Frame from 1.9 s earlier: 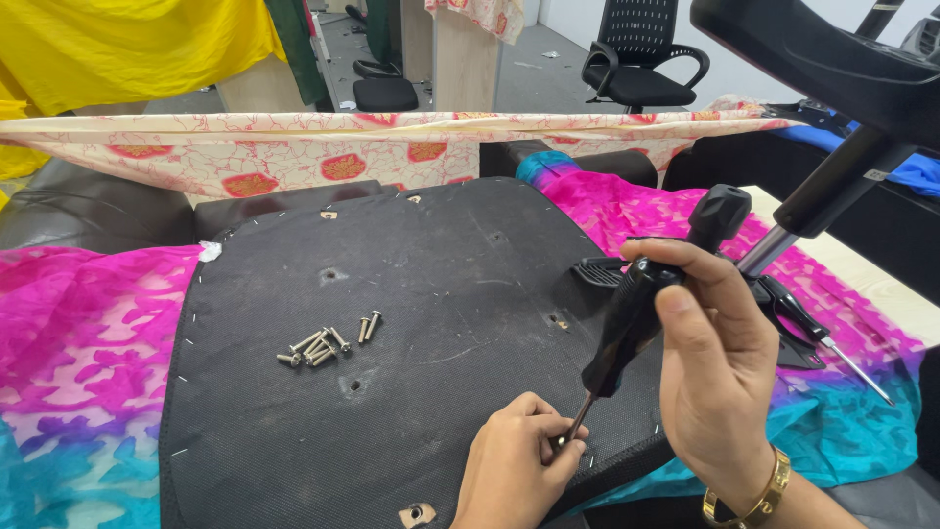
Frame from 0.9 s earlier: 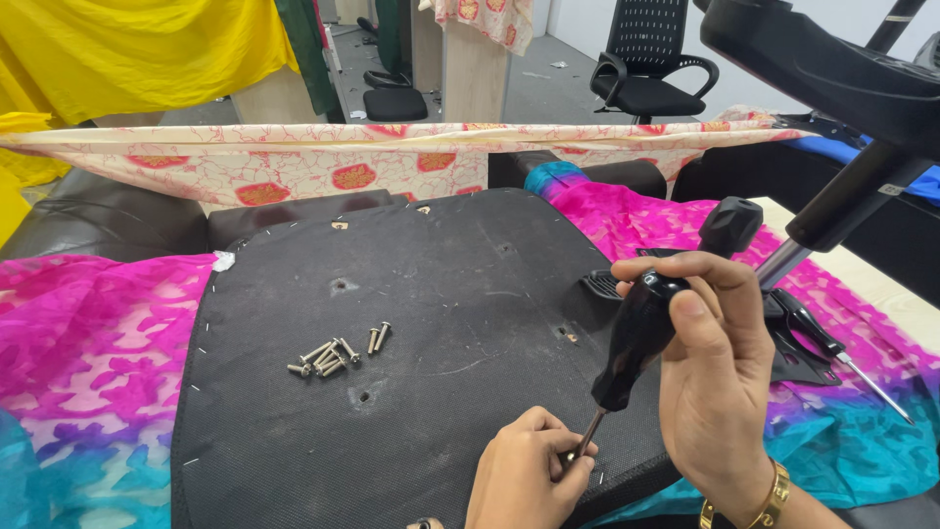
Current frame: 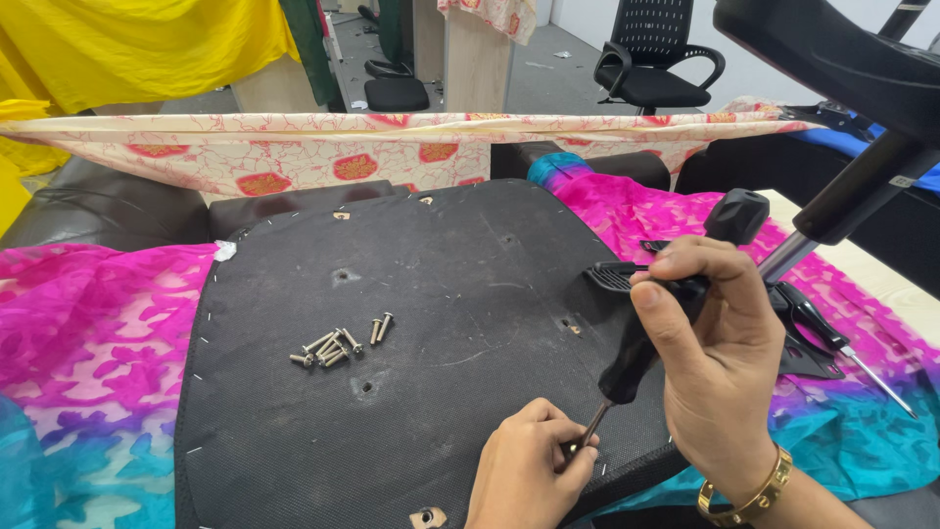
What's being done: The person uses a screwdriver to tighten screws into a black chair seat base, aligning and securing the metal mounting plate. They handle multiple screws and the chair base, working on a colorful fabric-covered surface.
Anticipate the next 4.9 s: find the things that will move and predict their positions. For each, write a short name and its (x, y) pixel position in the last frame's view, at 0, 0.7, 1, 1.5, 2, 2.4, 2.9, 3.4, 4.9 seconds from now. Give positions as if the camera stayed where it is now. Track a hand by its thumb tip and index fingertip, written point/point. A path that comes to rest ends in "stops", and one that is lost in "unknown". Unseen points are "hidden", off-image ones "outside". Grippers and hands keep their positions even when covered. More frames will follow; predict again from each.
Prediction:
right hand: (650, 287)/(662, 265) (690, 298)/(669, 255) (644, 296)/(660, 257) (646, 299)/(663, 268) (651, 298)/(655, 272) (680, 296)/(656, 268) (683, 301)/(657, 260) (674, 304)/(655, 263) (646, 304)/(660, 250)

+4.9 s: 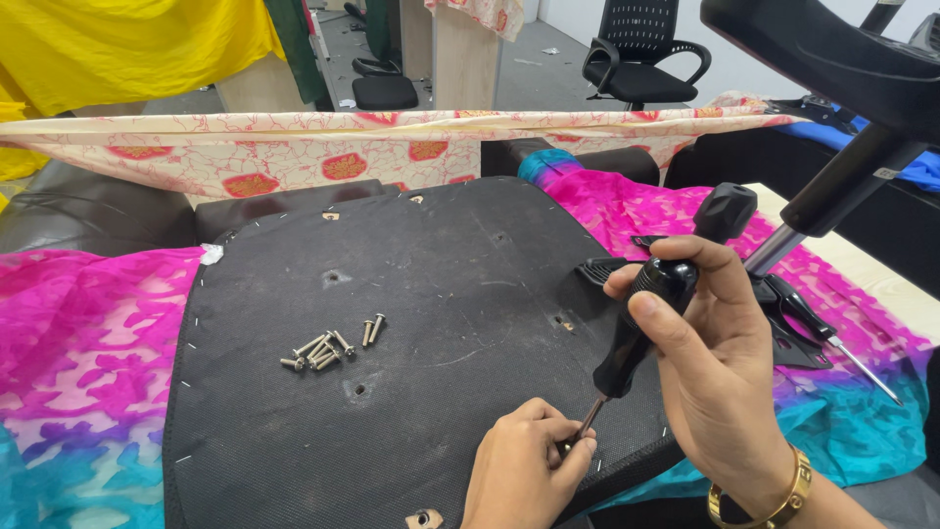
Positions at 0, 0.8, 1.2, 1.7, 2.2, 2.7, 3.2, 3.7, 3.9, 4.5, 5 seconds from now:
black-handled screwdriver: (630, 342) (606, 347) (621, 346) (648, 348) (633, 350) (628, 352) (626, 352) (619, 349) (627, 348) (627, 352) (634, 354)
right hand: (641, 297)/(654, 243) (660, 301)/(628, 262) (675, 300)/(658, 266) (666, 290)/(677, 271) (649, 294)/(655, 274) (640, 306)/(659, 264) (641, 308)/(643, 264) (627, 310)/(652, 256) (651, 305)/(663, 251) (628, 310)/(666, 261) (640, 304)/(673, 264)

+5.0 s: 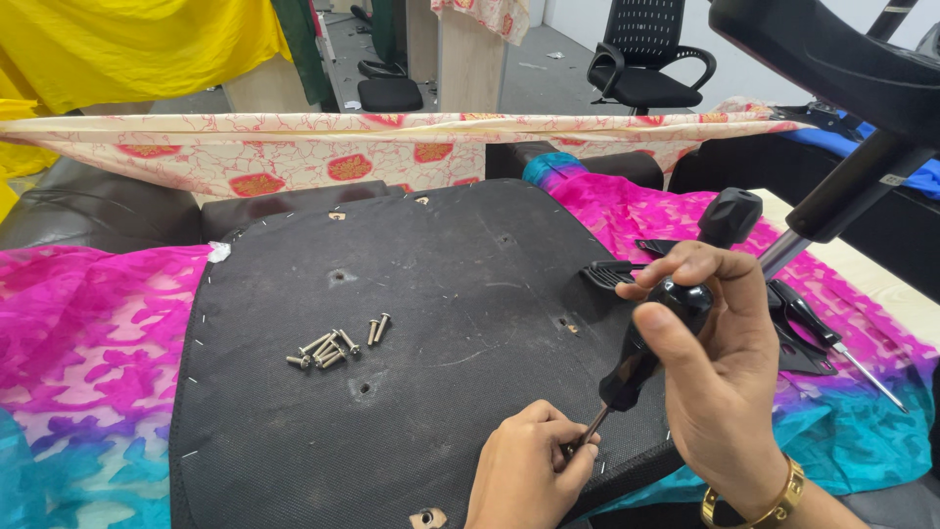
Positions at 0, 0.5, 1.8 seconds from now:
right hand: (645, 307)/(679, 268) (629, 311)/(658, 274) (630, 301)/(643, 259)

